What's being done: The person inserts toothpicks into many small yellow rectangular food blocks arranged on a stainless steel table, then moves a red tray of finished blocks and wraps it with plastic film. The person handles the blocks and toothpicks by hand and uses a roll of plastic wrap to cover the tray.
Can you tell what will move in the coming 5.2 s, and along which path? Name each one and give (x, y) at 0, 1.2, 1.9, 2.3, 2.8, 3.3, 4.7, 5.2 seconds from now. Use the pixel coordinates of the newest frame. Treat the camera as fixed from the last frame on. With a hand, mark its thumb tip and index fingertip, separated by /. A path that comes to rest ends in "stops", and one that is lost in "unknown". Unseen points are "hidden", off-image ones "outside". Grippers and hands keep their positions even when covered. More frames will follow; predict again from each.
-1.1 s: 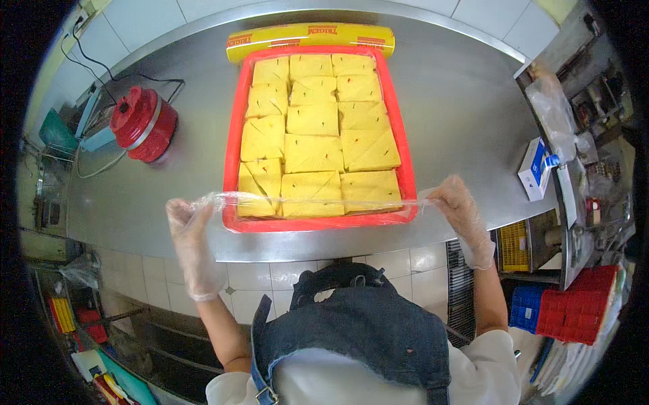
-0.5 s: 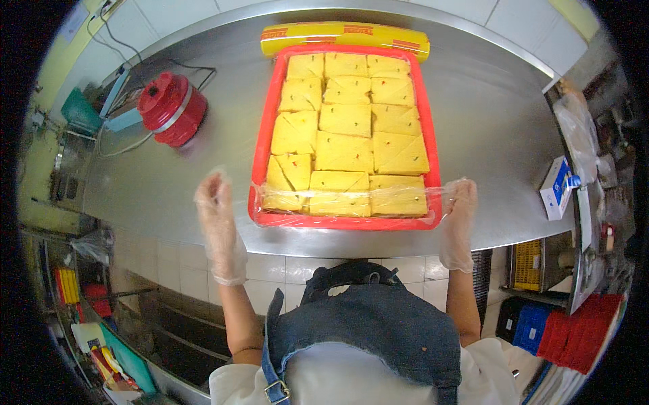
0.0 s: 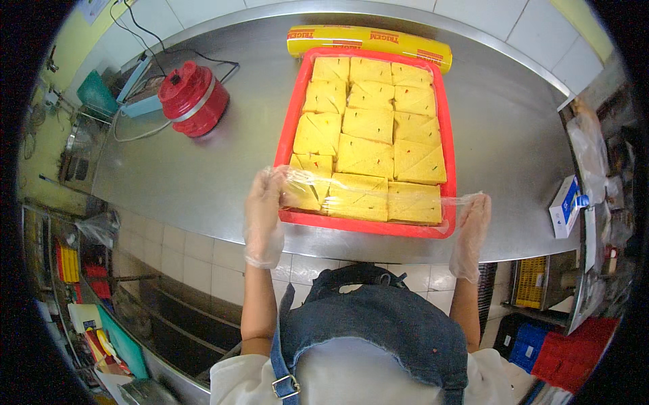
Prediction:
yellow plastic wrap roll: (371, 38) (371, 38) (371, 38) (371, 38) (371, 38) (371, 38) (370, 47) (358, 107)
clear plastic film sheet: (365, 197) (362, 205) (362, 204) (364, 201) (362, 203) (363, 202) (357, 227) (376, 89)
left hand: (279, 175)/(284, 175) (281, 191)/(286, 188) (287, 217)/(284, 197) (285, 211)/(283, 199) (288, 223)/(283, 217) (274, 220)/(279, 219) (289, 27)/(302, 33) (255, 106)/(255, 95)
right hand: (481, 196)/(471, 195) (449, 209)/(444, 201) (445, 225)/(439, 211) (448, 229)/(450, 216) (446, 240)/(453, 224) (454, 235)/(455, 231) (456, 48)/(447, 48) (513, 134)/(502, 129)

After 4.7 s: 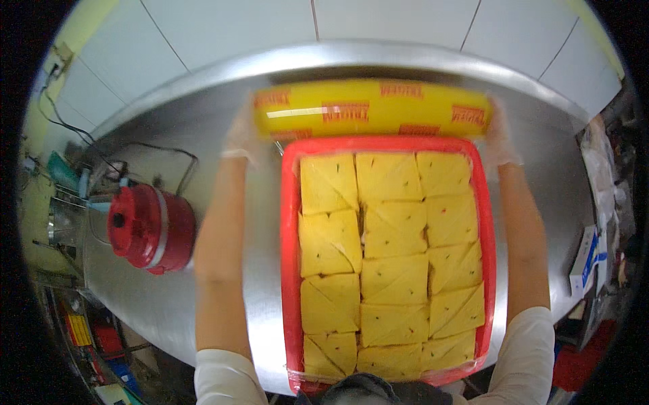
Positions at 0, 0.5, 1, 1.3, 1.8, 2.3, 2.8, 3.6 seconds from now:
yellow plastic wrap roll: (373, 107) (376, 240) outside outside (377, 374) (376, 404) outside hidden
clear plastic film sheet: (385, 370) (390, 175) (391, 276) (390, 307) (374, 265) (372, 267) (379, 272) (392, 276)
left hand: (250, 95)/(272, 96) (231, 272)/(225, 247) outside/(238, 398) outside (330, 394)/(331, 385) (467, 372)/(467, 366) (473, 357)/(472, 353) (463, 376)/(475, 367)
right hand: (492, 99)/(477, 96) (559, 235)/(546, 224) (540, 364)/(531, 354) (514, 387)/(502, 372) (452, 364)/(451, 357) outside unknown

